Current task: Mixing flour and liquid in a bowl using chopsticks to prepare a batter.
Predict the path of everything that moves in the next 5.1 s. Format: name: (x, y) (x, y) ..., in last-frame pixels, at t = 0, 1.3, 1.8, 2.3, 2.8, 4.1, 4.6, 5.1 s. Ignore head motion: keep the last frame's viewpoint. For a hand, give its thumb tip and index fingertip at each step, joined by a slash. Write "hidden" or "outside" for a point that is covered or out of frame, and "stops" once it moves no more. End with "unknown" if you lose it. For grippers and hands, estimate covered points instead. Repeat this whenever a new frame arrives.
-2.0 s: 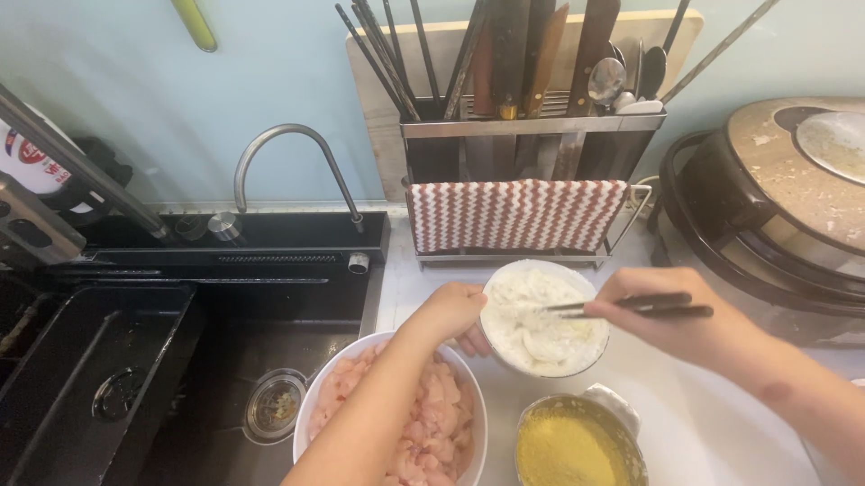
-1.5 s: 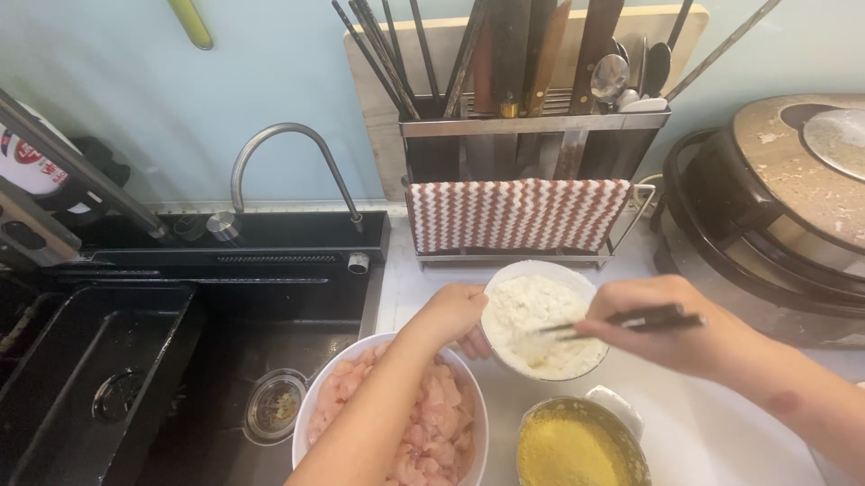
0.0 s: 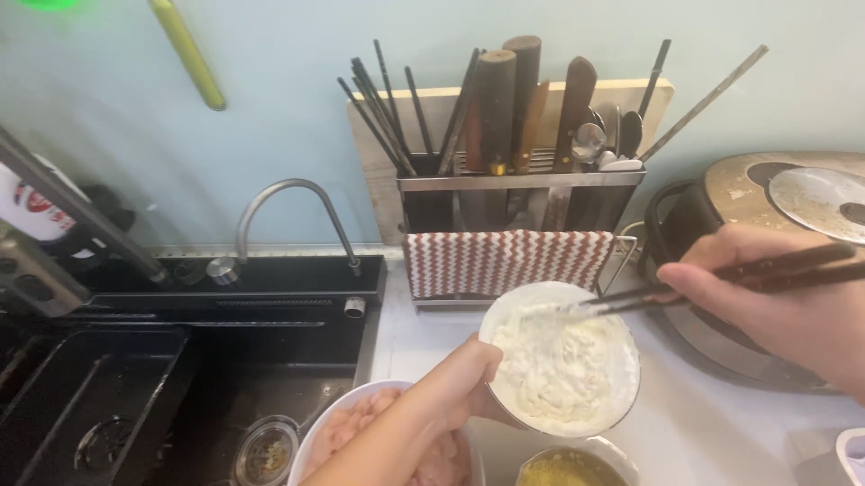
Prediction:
white bowl of batter: (560, 359) (369, 372) (359, 364) (349, 369) (341, 359) (313, 352) (331, 319) (344, 327)
pair of black chopsticks: (703, 286) (506, 322) (437, 387) (402, 379) (394, 373) (413, 400) (443, 362) (453, 369)
left hand: (502, 365)/(547, 343) (306, 403)/(357, 369) (309, 398)/(328, 378) (288, 402)/(325, 369) (288, 398)/(317, 367) (251, 382)/(288, 365) (271, 355)/(307, 333) (287, 361)/(320, 342)
right hand: (665, 275)/(677, 283) (470, 320)/(493, 322) (411, 369)/(431, 382) (373, 372)/(383, 373) (371, 366)/(383, 366) (426, 316)/(436, 295) (432, 285)/(423, 293) (425, 307)/(436, 308)

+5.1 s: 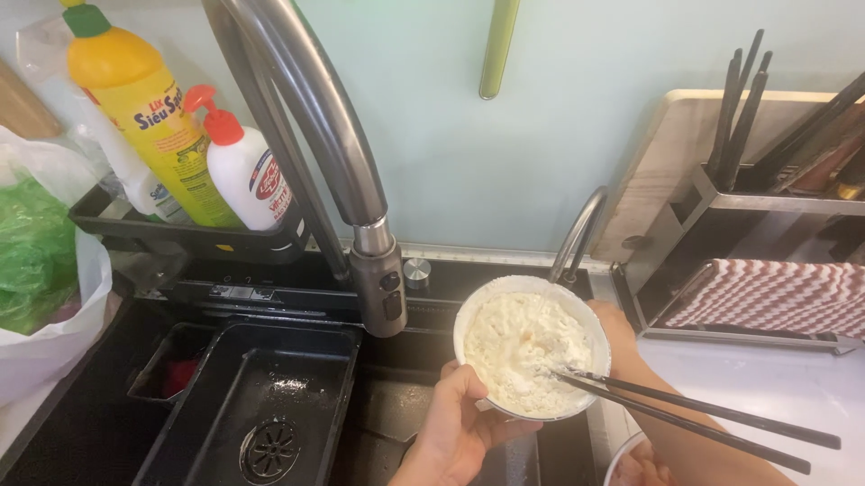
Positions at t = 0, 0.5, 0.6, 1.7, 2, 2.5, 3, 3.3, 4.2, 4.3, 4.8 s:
white bowl of batter: (531, 348) (504, 359) (501, 363) (516, 381) (495, 386) (514, 406) (506, 410) (511, 413) (512, 441) (508, 441) (532, 441)
pair of black chopsticks: (689, 412) (637, 398) (630, 403) (595, 395) (608, 351) (558, 356) (627, 367) (640, 358) (628, 321) (643, 337) (614, 347)
left hand: (481, 380)/(490, 358) (462, 386)/(475, 364) (459, 390)/(470, 367) (472, 413)/(473, 379) (453, 423)/(459, 389) (465, 438)/(461, 402) (455, 435)/(458, 399) (454, 438)/(457, 399) (444, 471)/(461, 408) (447, 469)/(470, 395) (474, 477)/(487, 410)
right hand: (562, 329)/(569, 330) (564, 346)/(575, 343) (574, 340)/(575, 341) (548, 410)/(543, 394) (557, 365)/(573, 366) (504, 370)/(521, 363) (572, 376)/(585, 379) (569, 377)/(606, 376) (592, 336)/(603, 340) (596, 351)/(611, 354) (546, 359)/(597, 363)

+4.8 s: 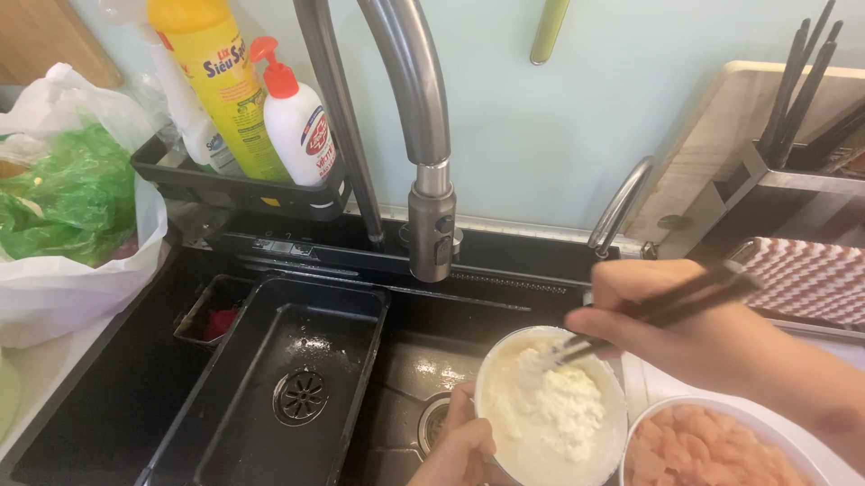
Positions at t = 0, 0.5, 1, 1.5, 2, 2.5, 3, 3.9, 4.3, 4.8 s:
white bowl of batter: (550, 408) (548, 411) (520, 396) (523, 389) (532, 387) (524, 379) (520, 386) (520, 387) (523, 383) (544, 411)
pair of black chopsticks: (642, 316) (609, 265) (648, 348) (615, 353) (623, 355) (652, 390) (654, 336) (664, 343) (684, 358) (620, 263)
left hand: (493, 437)/(505, 379) (490, 447)/(499, 390) (471, 420)/(473, 386) (473, 413)/(474, 372) (479, 414)/(483, 375) (475, 405)/(485, 364) (472, 416)/(482, 375) (471, 417)/(487, 367) (471, 412)/(479, 367) (495, 438)/(495, 375)
right hand: (572, 326)/(624, 332) (563, 244)/(599, 269) (601, 333)/(627, 355) (557, 356)/(574, 358) (564, 369)/(568, 354) (601, 410)/(601, 399) (604, 349)/(616, 343) (606, 358)/(618, 352) (618, 379)/(627, 369) (582, 246)/(598, 264)

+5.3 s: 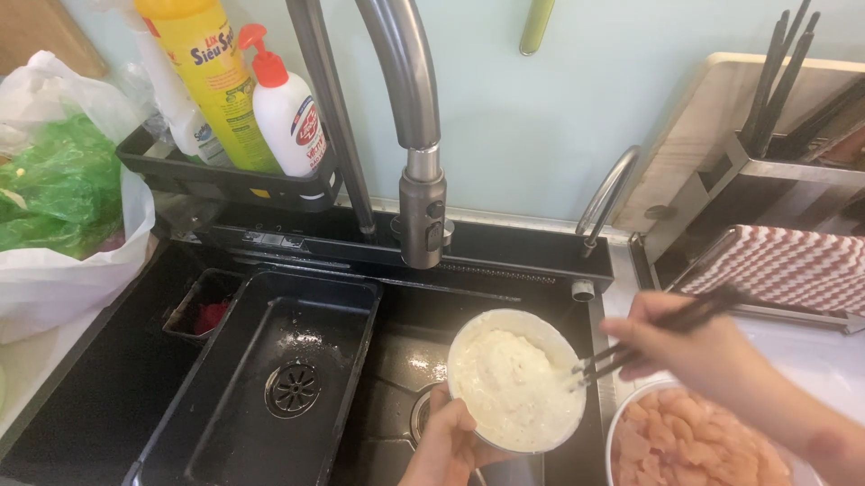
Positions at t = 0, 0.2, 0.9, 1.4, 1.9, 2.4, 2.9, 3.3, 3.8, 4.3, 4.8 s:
white bowl of batter: (516, 382) (519, 380) (533, 380) (507, 361) (511, 359) (520, 364) (513, 363) (513, 364) (527, 385) (517, 373) (516, 367)
pair of black chopsticks: (649, 337) (627, 379) (638, 362) (665, 401) (610, 404) (636, 385) (637, 366) (647, 392) (636, 343) (618, 387) (620, 388)
left hand: (475, 402)/(471, 378) (475, 402)/(468, 378) (486, 405)/(488, 368) (469, 396)/(463, 365) (471, 391)/(465, 365) (477, 401)/(480, 363) (471, 395)/(472, 366) (470, 390)/(468, 364) (478, 416)/(478, 375) (473, 398)/(471, 371) (472, 400)/(474, 364)
right hand: (605, 321)/(631, 349) (571, 368)/(589, 386) (585, 381)/(598, 373) (604, 396)/(629, 407) (556, 404)/(577, 414) (581, 394)/(597, 387) (582, 371)/(590, 364) (585, 409)/(601, 402) (596, 355)/(605, 346) (571, 399)/(576, 391) (568, 406)/(575, 392)

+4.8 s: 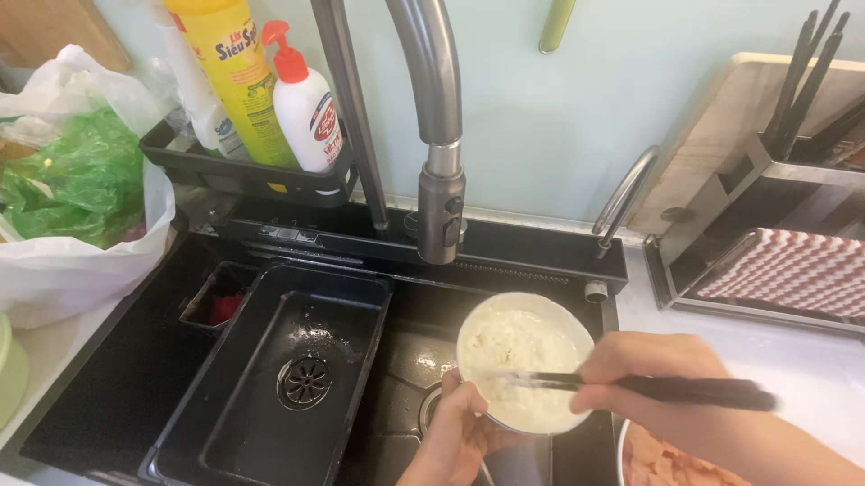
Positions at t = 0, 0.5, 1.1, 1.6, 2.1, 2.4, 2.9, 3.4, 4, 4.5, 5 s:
white bowl of batter: (527, 363) (525, 369) (531, 368) (527, 373) (527, 373) (532, 371) (538, 381) (513, 366) (536, 369) (513, 352) (503, 342)
pair of black chopsticks: (635, 387) (656, 348) (630, 386) (691, 356) (686, 342) (632, 380) (623, 311) (676, 367) (636, 368) (664, 354) (627, 409)
left hand: (482, 395)/(484, 360) (482, 392)/(476, 369) (485, 397)/(489, 356) (483, 394)/(478, 367) (482, 395)/(475, 367) (487, 395)/(488, 362) (486, 400)/(487, 366) (467, 388)/(471, 355) (489, 394)/(492, 359) (472, 381)/(469, 352) (461, 370)/(482, 344)
right hand: (581, 403)/(589, 390) (604, 355)/(621, 356) (572, 400)/(580, 385) (640, 373)/(656, 364) (622, 360)/(637, 346) (584, 393)/(586, 381) (576, 335)/(586, 318) (624, 377)/(637, 377) (582, 376)/(591, 371) (605, 356)/(619, 359) (606, 419)/(593, 398)

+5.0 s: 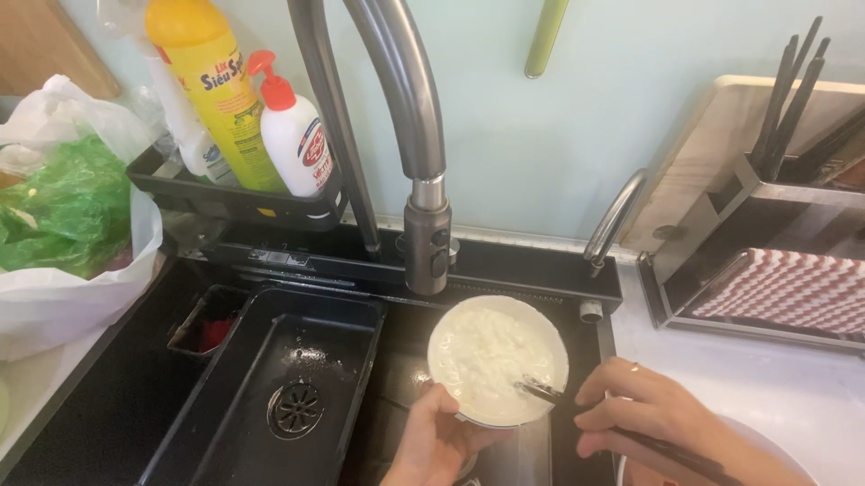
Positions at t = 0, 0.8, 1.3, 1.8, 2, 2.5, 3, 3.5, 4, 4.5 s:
white bowl of batter: (497, 362) (554, 320) (576, 312) (570, 317) (572, 320) (593, 333) (753, 369) (729, 391) (766, 398) (766, 398)
pair of black chopsticks: (624, 435) (705, 393) (730, 382) (734, 383) (740, 382) (753, 407) outside outside outside (832, 389)
left hand: (455, 393)/(477, 363) (502, 349)/(515, 329) (523, 332)/(531, 322) (520, 341)/(528, 330) (523, 347)/(531, 332) (540, 356)/(542, 334) (696, 393)/(709, 381) (693, 421)/(692, 399) (726, 399)/(654, 331) (810, 408)/(794, 403)
right hand: (604, 445)/(589, 424) (590, 312)/(593, 319) (601, 286)/(563, 288) (597, 292)/(565, 288) (600, 294)/(572, 291) (606, 347)/(601, 340) (783, 452)/(752, 383) (809, 447)/(770, 404) (857, 388)/outside (817, 373)/(827, 379)

